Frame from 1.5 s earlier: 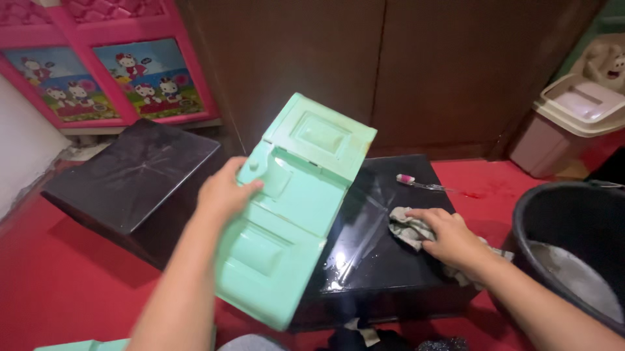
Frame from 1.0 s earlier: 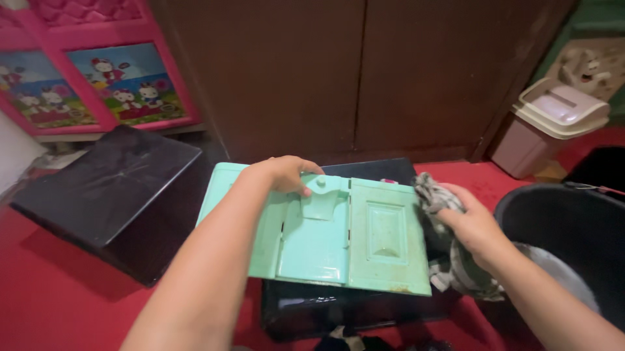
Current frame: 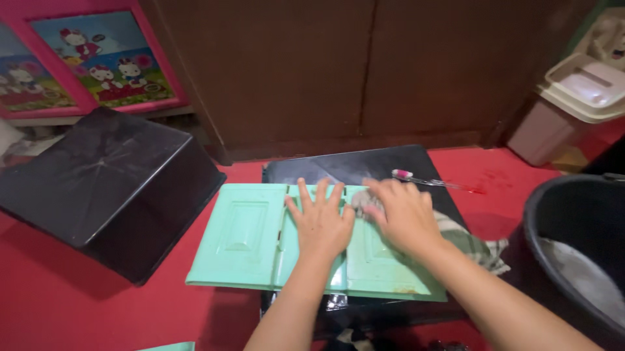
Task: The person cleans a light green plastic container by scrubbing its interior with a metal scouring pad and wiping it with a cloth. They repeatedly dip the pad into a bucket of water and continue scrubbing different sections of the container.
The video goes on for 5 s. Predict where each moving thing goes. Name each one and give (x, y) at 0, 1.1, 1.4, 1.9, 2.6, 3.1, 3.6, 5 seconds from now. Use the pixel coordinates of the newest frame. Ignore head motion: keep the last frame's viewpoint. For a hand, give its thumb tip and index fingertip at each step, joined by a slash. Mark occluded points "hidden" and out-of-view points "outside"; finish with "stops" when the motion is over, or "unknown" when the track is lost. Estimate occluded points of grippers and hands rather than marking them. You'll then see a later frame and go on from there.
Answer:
green and white striped cloth: (430, 224) (411, 241) (412, 211) (419, 211) (420, 236) (406, 238) (415, 226) (461, 276)
left hand: (348, 207)/(338, 186) (328, 211)/(334, 181) (330, 212)/(332, 182) (328, 212)/(330, 181) (308, 221)/(294, 185) (258, 263)/(223, 234) (295, 239)/(290, 215) (358, 246)/(363, 223)
right hand: (367, 212)/(371, 193) (369, 262)/(365, 229) (354, 196)/(363, 176) (366, 197)/(379, 172) (376, 244)/(383, 211) (373, 241)/(381, 207) (410, 211)/(404, 200) (437, 274)/(442, 248)

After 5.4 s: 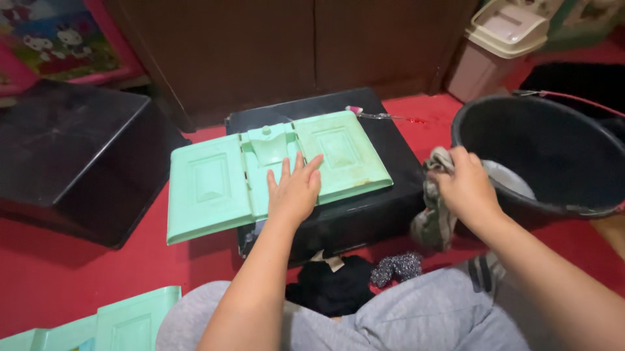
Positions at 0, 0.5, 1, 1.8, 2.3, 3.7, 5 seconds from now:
green and white striped cloth: (436, 200) (466, 178) (460, 179) stops
metal scouring pad: (395, 269) (395, 269) (395, 269) (368, 173) (380, 170) (372, 177) (358, 180)
right hand: (431, 171)/(443, 161) (479, 140)/(506, 138) (409, 257)/(413, 255) (372, 171)/(366, 153) (371, 180)/(372, 166) (356, 188)/(361, 180) (350, 195)/(355, 184)

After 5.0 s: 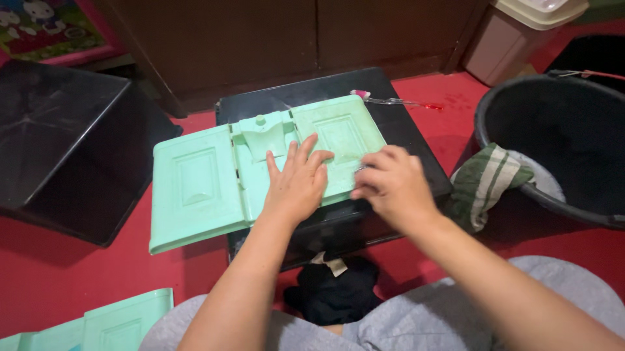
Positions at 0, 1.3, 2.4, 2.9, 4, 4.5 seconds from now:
metal scouring pad: (368, 179) (359, 178) (330, 185) (359, 176) (337, 179) (319, 156)
left hand: (322, 170)/(329, 155) (322, 164)/(328, 148) (311, 163)/(321, 148) (322, 167)/(323, 147) (291, 135)/(274, 112) (288, 133)/(270, 115)
right hand: (358, 196)/(364, 184) (345, 190)/(346, 183) (321, 200)/(323, 192) (351, 183)/(354, 179) (329, 184)/(329, 178) (314, 156)/(316, 154)

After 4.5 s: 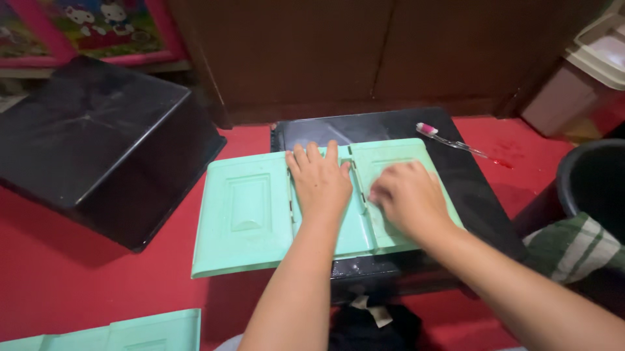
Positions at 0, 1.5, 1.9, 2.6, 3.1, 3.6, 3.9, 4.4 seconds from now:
metal scouring pad: (381, 198) (394, 230) (373, 172) (380, 179) (377, 177) (400, 233) (380, 184) (378, 179)
right hand: (373, 196)/(376, 195) (390, 228)/(389, 231) (371, 171)/(369, 177) (376, 177)/(375, 182) (371, 175)/(370, 178) (400, 240)/(392, 226) (376, 184)/(374, 182) (373, 184)/(374, 182)

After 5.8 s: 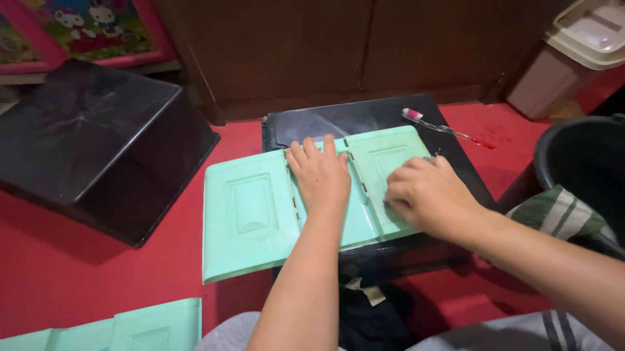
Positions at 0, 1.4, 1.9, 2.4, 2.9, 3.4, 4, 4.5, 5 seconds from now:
metal scouring pad: (397, 201) (351, 141) (353, 136) (356, 131) (352, 137) (362, 136) (364, 134) (412, 129) (399, 137)
right hand: (394, 202)/(393, 204) (349, 138)/(348, 142) (355, 134)/(353, 135) (352, 137)/(350, 139) (350, 137)/(348, 138) (360, 135)/(357, 138) (362, 135)/(358, 137) (410, 126)/(409, 129) (394, 136)/(394, 138)

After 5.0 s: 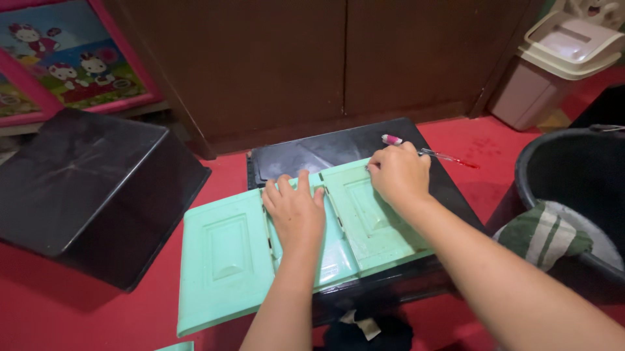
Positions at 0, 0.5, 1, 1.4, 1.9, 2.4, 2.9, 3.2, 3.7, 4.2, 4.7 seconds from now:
metal scouring pad: (378, 167) (380, 164) (385, 164) (380, 166) (357, 163) (347, 160) (425, 216) (394, 166) (396, 173) (418, 206) (420, 223)
right hand: (373, 166)/(373, 168) (374, 166)/(376, 167) (381, 164)/(383, 166) (371, 167)/(375, 167) (351, 167)/(352, 169) (339, 162)/(340, 160) (415, 215)/(414, 211) (385, 170)/(387, 169) (388, 178)/(388, 177) (412, 209)/(412, 205) (414, 226)/(415, 223)

